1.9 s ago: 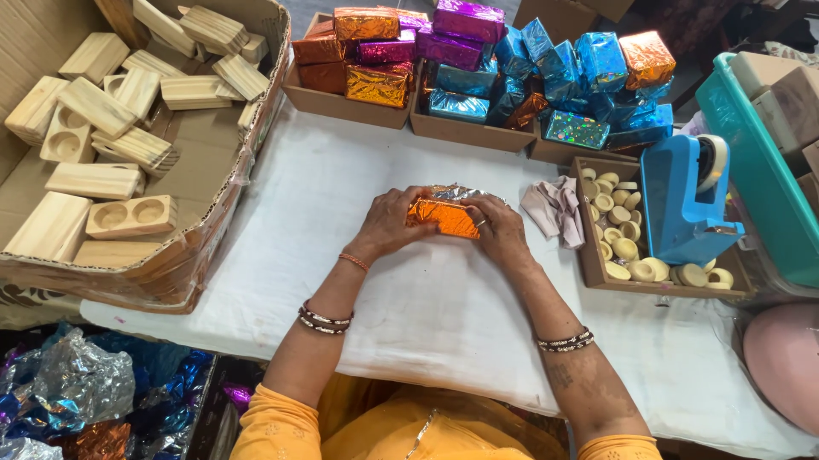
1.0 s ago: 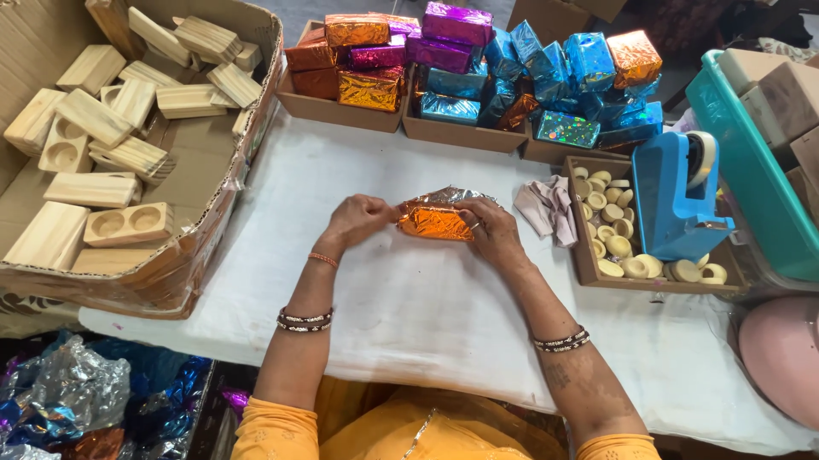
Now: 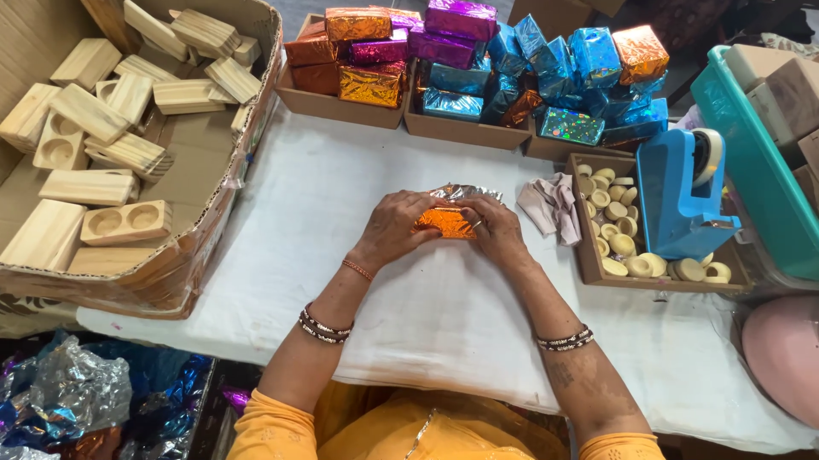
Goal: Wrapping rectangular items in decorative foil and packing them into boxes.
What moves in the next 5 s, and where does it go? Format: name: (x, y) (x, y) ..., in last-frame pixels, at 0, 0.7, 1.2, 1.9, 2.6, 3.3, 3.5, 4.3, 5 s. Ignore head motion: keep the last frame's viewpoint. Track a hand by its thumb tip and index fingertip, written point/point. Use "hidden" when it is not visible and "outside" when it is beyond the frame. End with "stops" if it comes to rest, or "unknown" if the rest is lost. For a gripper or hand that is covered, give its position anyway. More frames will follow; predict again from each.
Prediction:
left hand: (438, 234)/(439, 201) (435, 242)/(431, 204) (434, 240)/(417, 198) (441, 241)/(442, 204) (434, 241)/(443, 203) (433, 232)/(436, 211) (433, 226)/(432, 211) (430, 224)/(441, 204) (428, 214)/(433, 208)
right hand: (463, 210)/(461, 202) (465, 204)/(464, 206) (468, 204)/(467, 206) (469, 206)/(468, 208) (466, 220)/(465, 211) (463, 227)/(461, 213) (465, 220)/(462, 216) (462, 224)/(467, 205) (465, 211)/(461, 210)

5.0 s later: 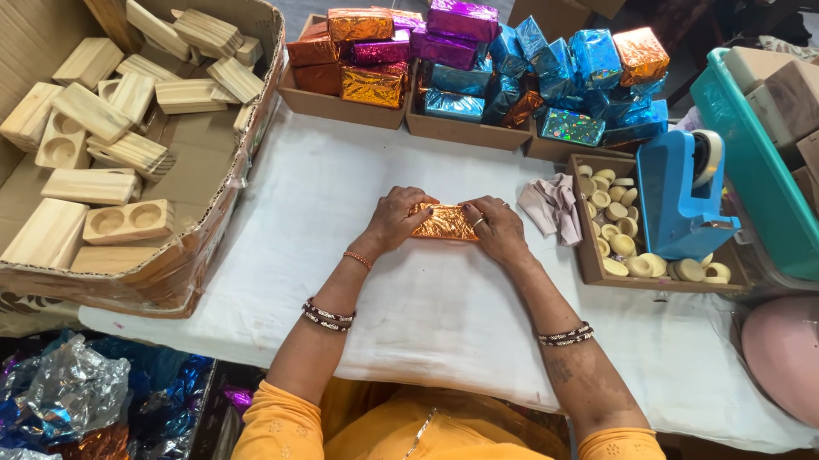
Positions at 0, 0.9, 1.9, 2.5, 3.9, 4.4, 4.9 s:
left hand: (429, 211)/(434, 205) (429, 231)/(436, 208) (428, 215)/(434, 208) (429, 223)/(434, 204) (410, 201)/(400, 178) (395, 194)/(388, 173) (409, 198)/(398, 172)
right hand: (467, 208)/(462, 207) (461, 227)/(462, 211) (468, 207)/(469, 223) (455, 228)/(457, 206) (462, 220)/(460, 202) stops

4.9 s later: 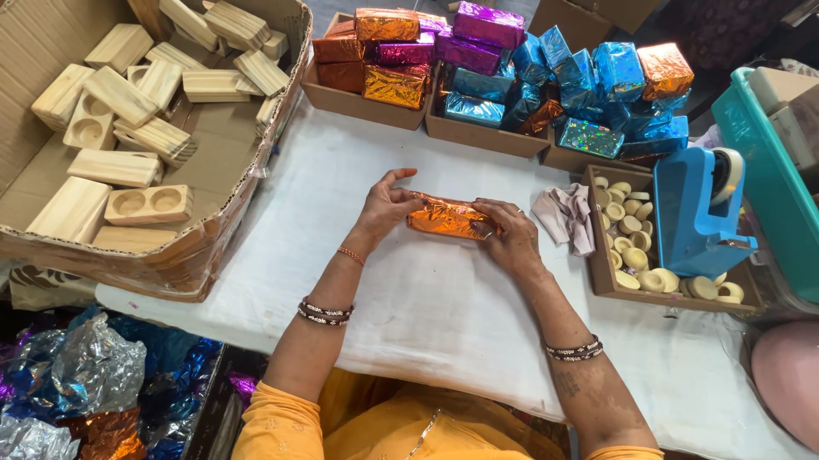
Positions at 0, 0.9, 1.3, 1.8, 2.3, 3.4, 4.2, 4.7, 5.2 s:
orange foil-wrapped block: (449, 217) (461, 221) (467, 222) (473, 225) (468, 227) (450, 225) (454, 213) (443, 196) (461, 191)
left hand: (424, 199)/(416, 173) (455, 220)/(459, 200) (455, 222)/(457, 209) (454, 223)/(457, 210) (455, 229)/(455, 217) (451, 240)/(452, 211) (449, 209)/(444, 193) (415, 180)/(420, 179) (435, 198)/(435, 185)
right hand: (475, 225)/(475, 206) (476, 226)/(475, 205) (487, 224)/(487, 207) (514, 207)/(523, 189) (492, 222)/(493, 216) (462, 244)/(462, 214) (470, 226)/(477, 202) (475, 228)/(476, 200) (494, 207)/(486, 198)

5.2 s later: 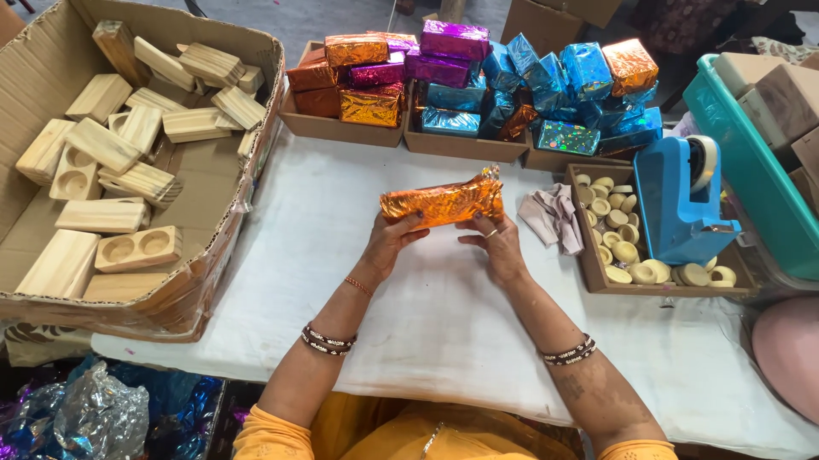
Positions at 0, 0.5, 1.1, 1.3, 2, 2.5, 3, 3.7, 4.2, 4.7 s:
orange foil-wrapped block: (442, 203) (475, 220) (455, 233) (453, 232) (449, 243) stops
left hand: (417, 213)/(417, 200) (453, 261)/(454, 235) (443, 231)/(432, 211) (441, 230)/(436, 217) (445, 234)/(433, 201) (455, 240)/(437, 209) (423, 242)/(441, 217) (442, 219)/(434, 213) (462, 196)/(451, 194) (449, 238)/(431, 218)
right hand: (476, 215)/(468, 207) (504, 206)/(506, 192) (476, 224)/(482, 214) (469, 228)/(473, 218) (461, 234)/(461, 229) (469, 233)/(476, 210) (465, 246)/(473, 212) stops

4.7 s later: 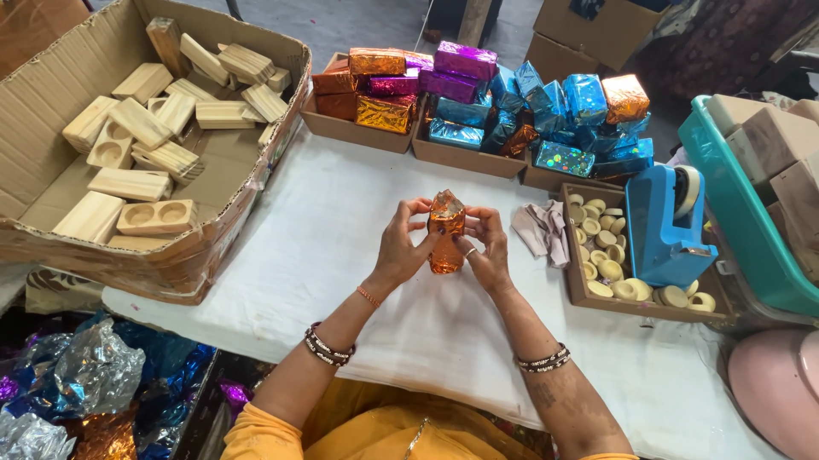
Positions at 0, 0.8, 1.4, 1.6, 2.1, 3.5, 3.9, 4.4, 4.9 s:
left hand: (441, 229)/(427, 209) (443, 224)/(443, 219) (446, 225)/(450, 208) (446, 226)/(451, 217) (440, 224)/(448, 217) (441, 229)/(447, 227) (444, 229)/(448, 229) (442, 228)/(442, 224) (447, 230)/(445, 205)

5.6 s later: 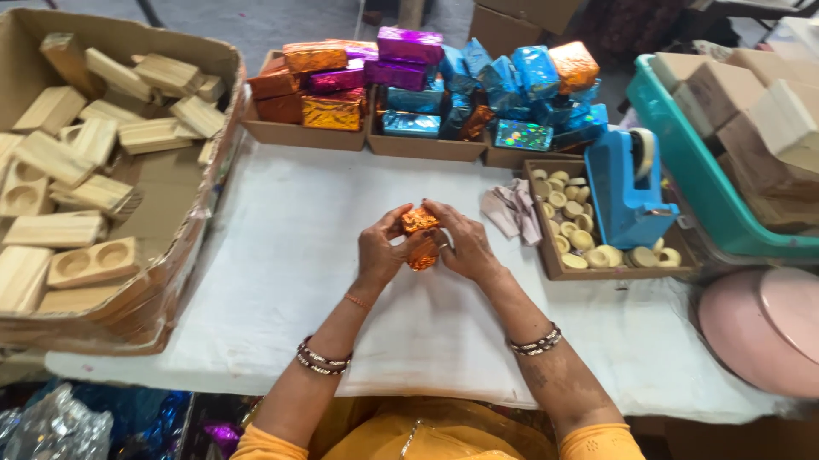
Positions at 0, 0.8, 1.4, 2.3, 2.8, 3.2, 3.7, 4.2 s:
piece of clear tape: hidden hidden hidden (660, 224) (653, 239) (672, 254) (484, 242) (441, 232)
right hand: (438, 230)/(429, 200) (541, 215)/(545, 200) (652, 196)/(654, 201) (659, 224)/(659, 231) (652, 235)/(653, 238) (673, 245)/(672, 249) (487, 246)/(484, 241) (442, 231)/(443, 242)

